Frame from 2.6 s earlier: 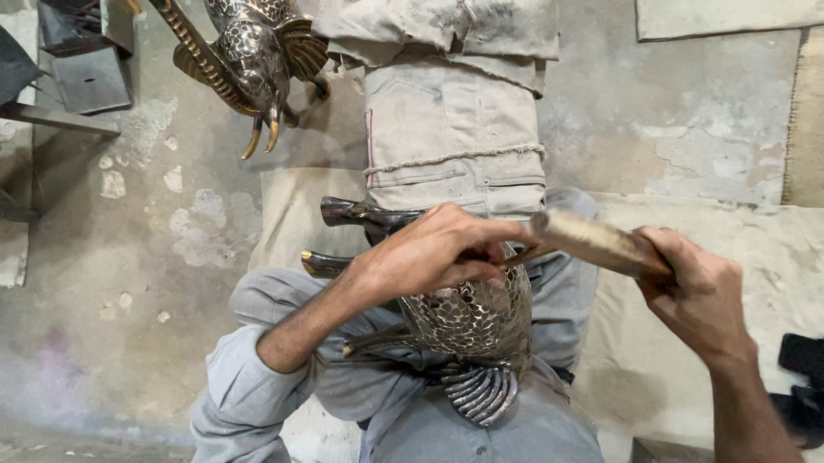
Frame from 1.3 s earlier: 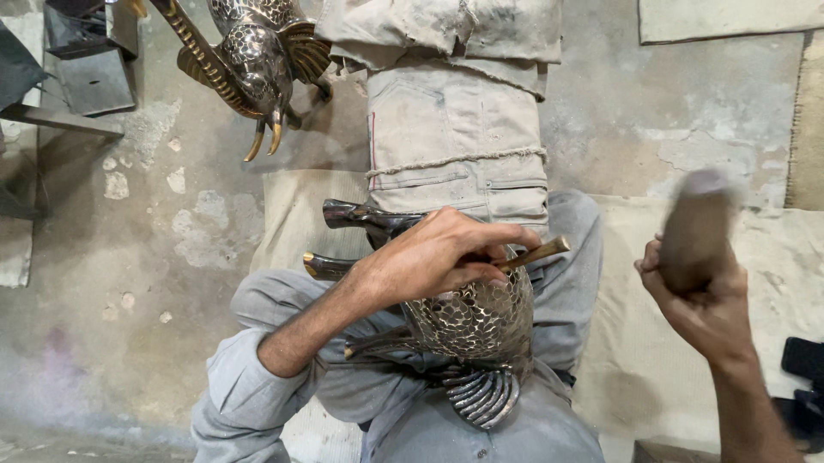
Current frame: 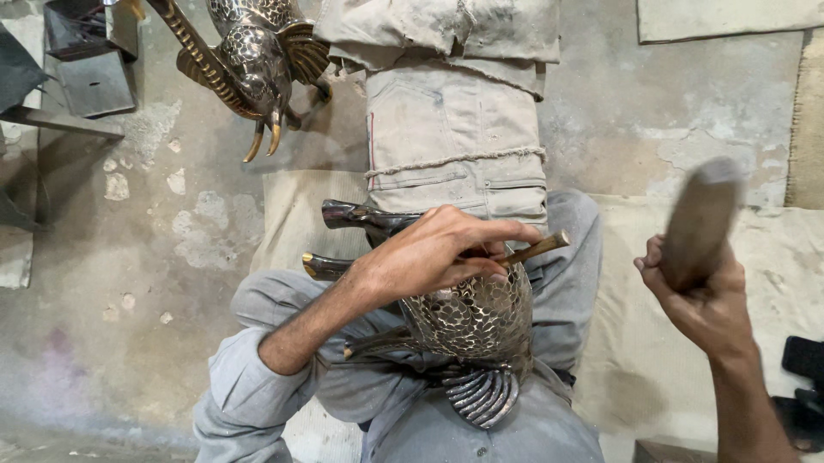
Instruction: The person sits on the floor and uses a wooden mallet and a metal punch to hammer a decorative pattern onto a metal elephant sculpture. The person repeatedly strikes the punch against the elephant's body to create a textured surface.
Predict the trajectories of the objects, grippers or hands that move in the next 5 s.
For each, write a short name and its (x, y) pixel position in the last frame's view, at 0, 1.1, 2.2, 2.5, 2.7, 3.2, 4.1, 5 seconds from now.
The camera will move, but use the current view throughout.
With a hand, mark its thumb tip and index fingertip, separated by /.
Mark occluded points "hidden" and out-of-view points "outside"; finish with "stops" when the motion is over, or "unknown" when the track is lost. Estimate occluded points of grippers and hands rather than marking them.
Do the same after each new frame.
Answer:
wooden mallet: (698, 229) (608, 242) (609, 220) (644, 209) (608, 218) (628, 199) (632, 198) (596, 219)
metal punch: (533, 251) (506, 220) (503, 237) stops
left hand: (499, 276)/(538, 228) (489, 252)/(513, 203) (476, 271)/(506, 221) stops
right hand: (646, 264)/(666, 246) (643, 278)/(642, 233) (653, 251)/(648, 199) (652, 244)/(673, 186) (648, 254)/(645, 192) (636, 247)/(656, 183) (634, 240)/(656, 178) (641, 245)/(633, 198)

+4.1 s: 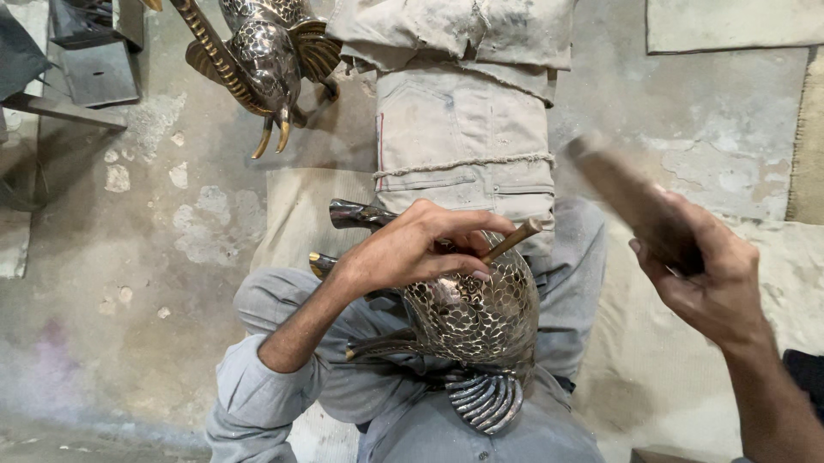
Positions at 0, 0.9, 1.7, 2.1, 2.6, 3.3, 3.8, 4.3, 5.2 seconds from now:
wooden mallet: (639, 208) (601, 227) (627, 222) (605, 230) (683, 187) (631, 222) (640, 222) (683, 190) (615, 229)
right hand: (639, 249)/(664, 189) (646, 255)/(639, 208) (657, 250)/(664, 201) (652, 256)/(637, 207) (645, 251)/(671, 209) (656, 245)/(661, 196) (652, 249)/(669, 200) (642, 244)/(677, 210) (663, 255)/(651, 209)

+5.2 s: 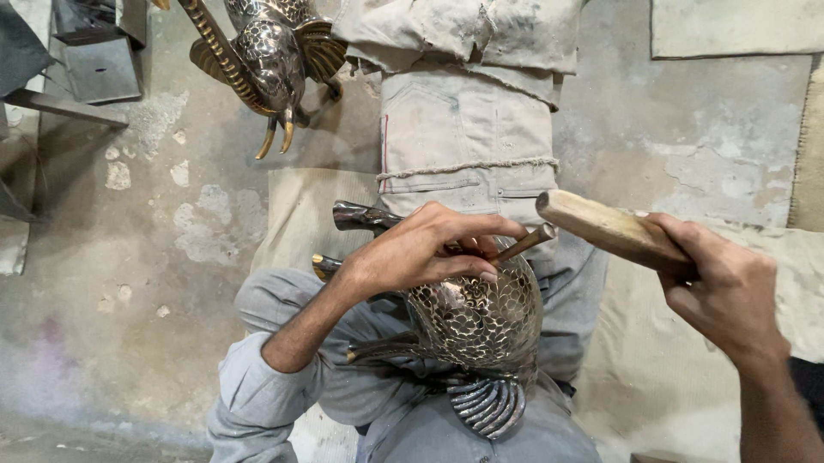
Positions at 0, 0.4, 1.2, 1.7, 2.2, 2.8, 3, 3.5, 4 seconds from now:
wooden mallet: (618, 234) (611, 235) (633, 235) (611, 234) (614, 240) (676, 231) (658, 247) (650, 253) (603, 257)
metal punch: (523, 244) (521, 247) (522, 245) (519, 247) (518, 249) (519, 248) (516, 250) (522, 231) (538, 238)
left hand: (495, 278)/(526, 227) (494, 278)/(527, 226) (493, 279)/(527, 229) (492, 277)/(526, 227) (489, 278)/(527, 228) (487, 276)/(525, 230) (483, 278)/(521, 232) (501, 265)/(526, 213) (514, 276)/(544, 224)
right hand: (666, 261)/(655, 215) (656, 262)/(654, 218) (662, 257)/(668, 210) (652, 260)/(648, 216) (658, 259)/(652, 219) (650, 258)/(680, 217) (645, 263)/(675, 222) (616, 280)/(635, 257) (576, 295)/(591, 275)

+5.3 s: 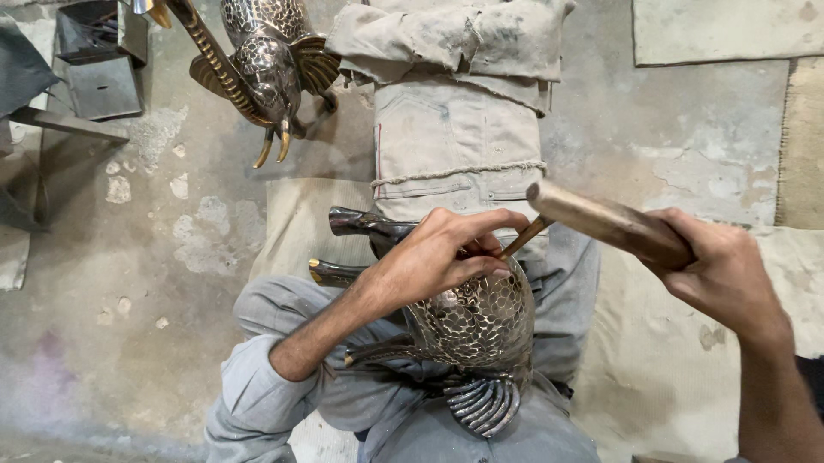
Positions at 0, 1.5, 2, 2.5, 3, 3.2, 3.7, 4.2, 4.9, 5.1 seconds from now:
wooden mallet: (613, 226) (659, 200) (688, 195) (598, 222) (657, 206) (613, 219) (639, 174) (617, 174) (591, 209) (619, 180)
metal punch: (525, 237) (532, 240) (532, 242) (531, 246) (535, 250) (527, 234) (519, 234) (518, 230) stops
right hand: (633, 255)/(648, 226) (621, 256)/(633, 240) (624, 257)/(641, 245) (632, 261)/(634, 223) (630, 267)/(643, 235) (635, 259)/(646, 222) (641, 255)/(645, 196) (625, 250)/(618, 199) (637, 240)/(642, 196) (633, 243)/(634, 202)

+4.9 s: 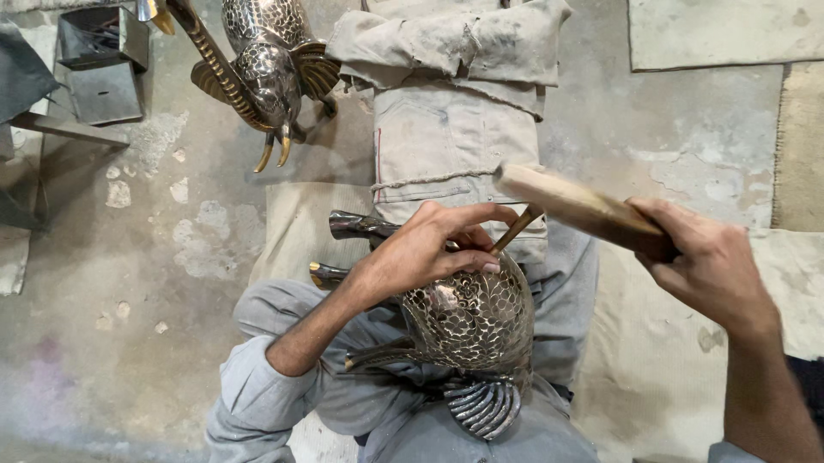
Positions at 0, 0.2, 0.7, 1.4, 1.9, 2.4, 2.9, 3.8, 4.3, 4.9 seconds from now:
wooden mallet: (590, 212) (617, 183) (652, 161) (625, 194) (625, 191) (629, 189) (632, 191) (622, 187) (638, 180) (632, 196)
right hand: (635, 243)/(640, 199) (631, 246)/(631, 205) (626, 241)/(641, 205) (631, 243)/(642, 203) (625, 240)/(638, 203) (619, 243)/(635, 201) (621, 243)/(632, 201) (622, 250)/(621, 209) (622, 245)/(622, 207) (630, 239)/(642, 197)

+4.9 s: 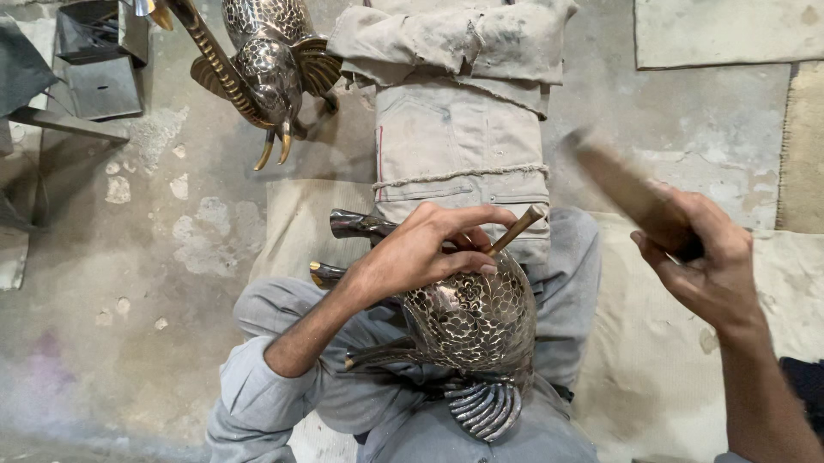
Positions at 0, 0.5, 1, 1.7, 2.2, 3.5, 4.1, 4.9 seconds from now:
wooden mallet: (636, 197) (620, 209) (614, 213) (596, 217) (599, 221) (604, 223) (611, 219) (639, 183)
metal punch: (515, 231) (514, 233) (512, 234) (509, 232) (510, 235) (503, 230) (478, 200) (467, 219)
left hand: (490, 268)/(514, 220) (489, 269)/(515, 219) (489, 269)/(514, 218) (490, 271)/(510, 219) (489, 270)/(513, 218) (483, 267)/(505, 212) (470, 235)/(479, 182) (457, 256)/(466, 207)
right hand: (633, 240)/(646, 198) (634, 244)/(642, 197) (630, 246)/(633, 205) (632, 247)/(628, 202) (641, 244)/(638, 207) (646, 246)/(629, 207) (633, 253)/(630, 217) (618, 243)/(637, 197)

